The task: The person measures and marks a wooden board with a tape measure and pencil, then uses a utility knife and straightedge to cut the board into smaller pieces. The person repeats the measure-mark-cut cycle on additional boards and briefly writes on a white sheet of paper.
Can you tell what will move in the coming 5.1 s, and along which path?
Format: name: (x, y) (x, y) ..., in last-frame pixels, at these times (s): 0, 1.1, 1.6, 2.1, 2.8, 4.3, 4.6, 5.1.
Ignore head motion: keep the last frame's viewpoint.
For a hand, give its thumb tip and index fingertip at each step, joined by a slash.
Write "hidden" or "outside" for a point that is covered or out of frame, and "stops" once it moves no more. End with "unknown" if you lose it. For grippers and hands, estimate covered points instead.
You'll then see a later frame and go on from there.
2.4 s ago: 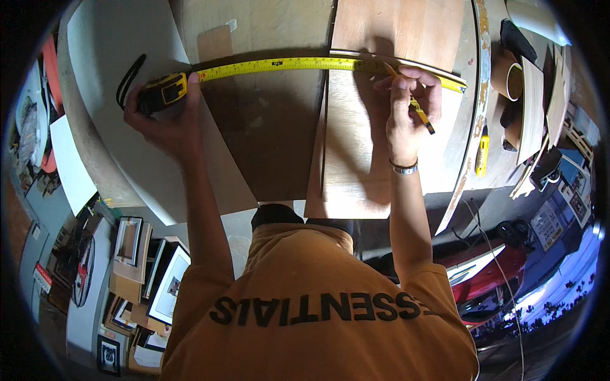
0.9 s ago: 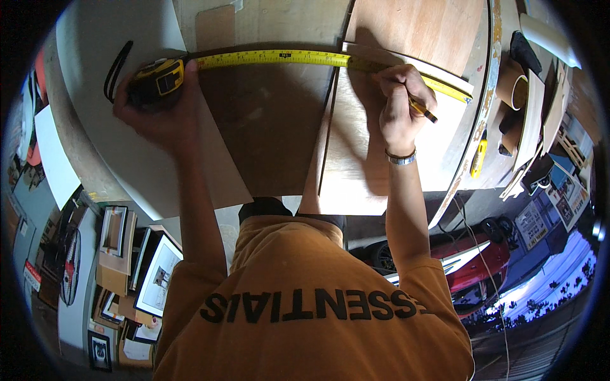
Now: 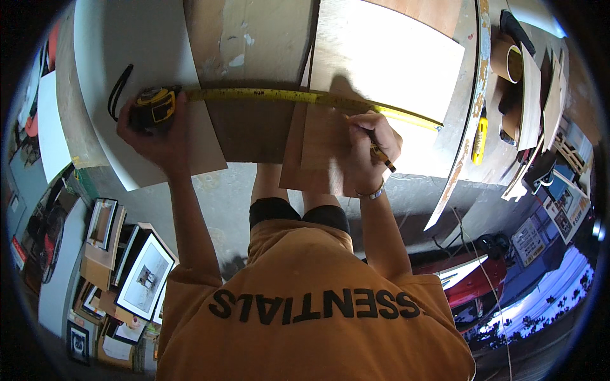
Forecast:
yellow and black tape measure: (153, 108) (157, 120) (154, 121) (119, 124) (152, 76) (176, 82) (176, 83) (182, 105)
yellow pencil: (380, 154) (381, 149) hidden hidden (451, 176) (429, 86) (430, 85) (457, 139)
light plywood board: (530, 98) (530, 98) (530, 98) (532, 106) (396, 99) (404, 91) stops
left hand: (186, 94)/(131, 97) (187, 105)/(133, 110) (179, 106)/(132, 114) (138, 105)/(106, 118) (185, 60)/(133, 68) (212, 62)/(149, 73) (209, 62)/(148, 73) (213, 88)/(154, 96)
right hand: (355, 126)/(352, 126) (350, 121)/(345, 121) (524, 170)/(517, 152) (526, 151)/(525, 144) (468, 158)/(473, 146) (395, 61)/(388, 64) (395, 61)/(390, 64) (421, 105)/(415, 107)

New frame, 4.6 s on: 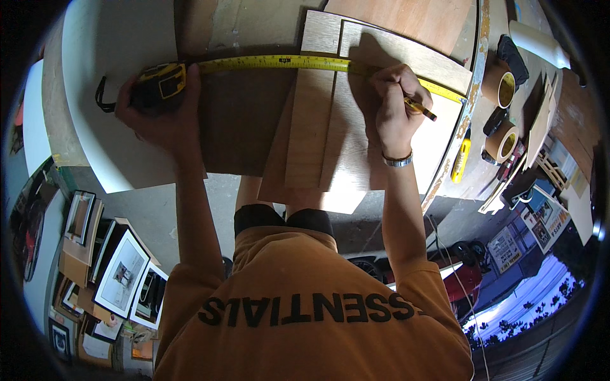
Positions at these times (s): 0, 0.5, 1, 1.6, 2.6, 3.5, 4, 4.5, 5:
yellow and black tape measure: (159, 87) (164, 112) (171, 149) (171, 150) (176, 157) (489, 177) (489, 183) stops
yellow pencil: (417, 107) (439, 161) (395, 172) (394, 171) hidden hidden hidden (498, 166) (498, 166)
light plywood board: (313, 103) (313, 103) (313, 103) (313, 103) (313, 103) (313, 103) (313, 103) (313, 103) (357, 106)
light plywood board: (393, 108) (393, 108) (393, 108) (393, 108) (393, 108) (389, 114) (370, 94) outside (121, 0)
yellow utility knife: (461, 158) (461, 158) (461, 158) (461, 158) (461, 158) (461, 158) (461, 158) (462, 155) (426, 196)
long worn metal straightedge: (474, 95) (474, 95) (474, 95) (474, 95) (474, 95) (474, 95) (474, 95) (474, 95) (482, 105)
left hand: (194, 67)/(131, 77) (196, 94)/(136, 102) (199, 131)/(145, 140) (200, 132)/(145, 142) (210, 137)/(147, 144) (399, 86)/(400, 29) (419, 61)/(421, 30) (69, 59)/(74, 45) (336, 58)/outside
right hand: (385, 81)/(380, 84) (407, 128)/(401, 129) (368, 147)/(365, 145) (363, 143)/(358, 144) (519, 233)/(521, 192) (486, 174)/(474, 166) (470, 173)/(476, 174) (438, 155)/(453, 149) (411, 190)/(426, 189)

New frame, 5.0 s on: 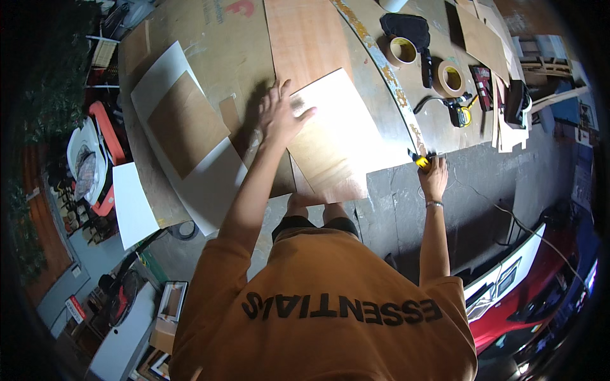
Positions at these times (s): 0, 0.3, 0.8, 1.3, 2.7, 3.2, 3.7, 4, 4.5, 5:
light plywood board: (331, 130) (328, 133) (289, 124) (310, 115) stops
yellow utility knife: (421, 161) (418, 186) (364, 222) (344, 218) (340, 215) (340, 217) (340, 216) (340, 216) (399, 200) (369, 106)
long worn metal straightedge: (389, 76) (385, 82) (360, 97) (340, 102) (330, 110) (329, 111) (334, 109) (333, 108) (336, 101) (336, 101)
left hand: (305, 114)/(280, 87) (295, 133)/(279, 117) (302, 171)/(308, 169) (328, 144)/(323, 127) unknown
right hand: (422, 168)/(432, 160) (414, 191)/(421, 180) (357, 222)/(368, 215) (339, 219)/(353, 213) (334, 221)/(351, 205) (336, 221)/(350, 206) (336, 219)/(351, 206) (335, 219)/(351, 205) (381, 218)/(393, 206) (366, 121)/(373, 111)

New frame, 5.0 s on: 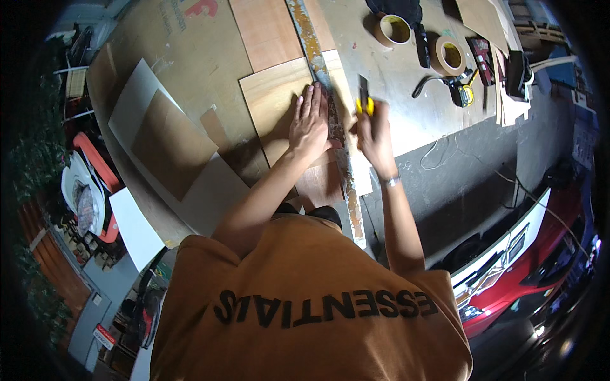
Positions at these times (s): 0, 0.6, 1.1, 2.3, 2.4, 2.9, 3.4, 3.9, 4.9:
yellow utility knife: (364, 103) (329, 65) (341, 119) (335, 93) (338, 111) (352, 183) (405, 146) (381, 139) (333, 59)
long worn metal straightedge: (327, 95) (327, 95) (327, 95) (327, 95) (327, 95) (327, 95) (374, 77) (371, 57) (371, 57)
left hand: (330, 144)/(320, 92) (342, 144)/(324, 91) (330, 135)/(325, 88) (338, 141)/(326, 90) (332, 138)/(325, 88) (340, 139)/(323, 87) (325, 120)/(309, 90) (321, 104)/(310, 81) (324, 97)/(315, 79)
right hand: (362, 114)/(368, 101) (332, 66)/(332, 65) (344, 124)/(346, 108) (338, 93)/(339, 83) (343, 112)/(344, 99) (350, 188)/(363, 174) (396, 150)/(411, 149) (377, 140)/(377, 124) (333, 61)/(339, 62)

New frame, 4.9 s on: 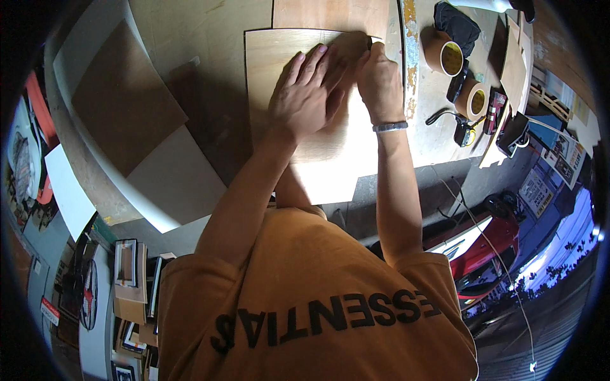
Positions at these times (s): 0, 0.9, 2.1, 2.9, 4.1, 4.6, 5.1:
yellow utility knife: (368, 50) (350, 169) (368, 47) (367, 173) (366, 48) (356, 146) (395, 135)
left hand: (343, 91)/(338, 64) (338, 80)/(340, 50) (338, 86)/(339, 59) (336, 79)/(338, 48) (341, 86)/(336, 57) (337, 80)/(341, 51) (283, 81)/(269, 59)
right hand: (369, 53)/(372, 55) (347, 171)/(352, 173) (370, 51)/(369, 60) (362, 166)/(365, 169) (367, 46)/(365, 54) (352, 144)/(354, 148) (380, 137)/(398, 127)

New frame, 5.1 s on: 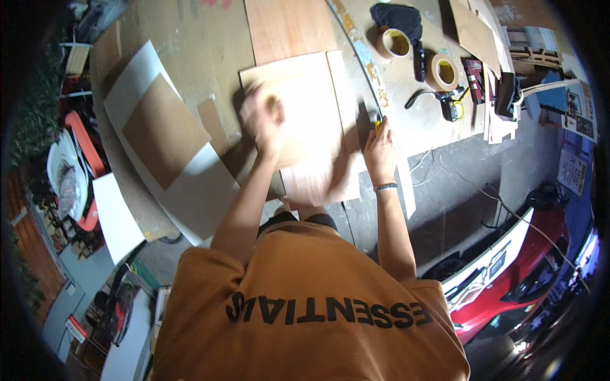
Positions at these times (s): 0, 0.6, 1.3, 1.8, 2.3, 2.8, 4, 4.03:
light plywood board: (294, 110) (273, 110) (300, 116) (239, 24) (220, 18) stops
light plywood board: (164, 130) (164, 130) (164, 130) (169, 126) (172, 138) (285, 114) (287, 110) (287, 110)
yellow utility knife: (378, 125) (379, 120) (379, 113) (379, 113) (379, 113) (380, 115) (328, 228) (329, 228)
long worn metal straightedge: (375, 81) (375, 81) (375, 81) (375, 81) (375, 81) (369, 64) (314, 118) (314, 118)
narrow plywood offcut strip: (344, 105) (380, 78) (464, 98) stops
left hand: (278, 105)/(263, 90) (236, 124)/(239, 118) (255, 136)/(261, 128) (173, 164)/(156, 174) (163, 176)/(163, 167) (253, 150)/(252, 139) (316, 131)/(312, 78) (315, 133)/(311, 79)
right hand: (371, 134)/(384, 122) (382, 128)/(394, 117) (351, 134)/(346, 120) (278, 39)/(278, 43) (218, 130)/(223, 124) (381, 132)/(391, 120) (322, 222)/(336, 212) (321, 223)/(337, 213)

